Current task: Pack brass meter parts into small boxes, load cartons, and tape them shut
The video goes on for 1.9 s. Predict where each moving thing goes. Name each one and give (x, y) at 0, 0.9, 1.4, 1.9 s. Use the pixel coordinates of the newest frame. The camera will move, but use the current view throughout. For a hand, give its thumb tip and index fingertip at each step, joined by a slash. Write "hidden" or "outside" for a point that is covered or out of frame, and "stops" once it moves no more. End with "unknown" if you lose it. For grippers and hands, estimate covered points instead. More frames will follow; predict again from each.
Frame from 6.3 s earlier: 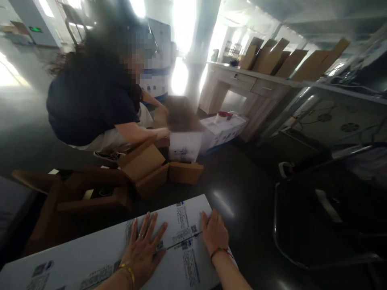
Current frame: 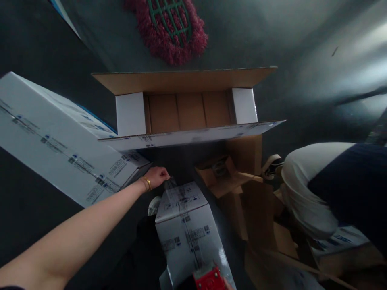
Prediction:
red tape dispenser: hidden hidden (199, 283) outside
left hand: (170, 179)/(169, 181) (183, 245)/(195, 216) (181, 249)/(194, 222) (178, 242)/(190, 218)

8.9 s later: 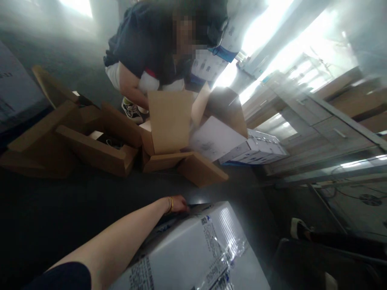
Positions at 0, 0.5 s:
left hand: (191, 205)/(186, 207) (208, 234)/(211, 207)

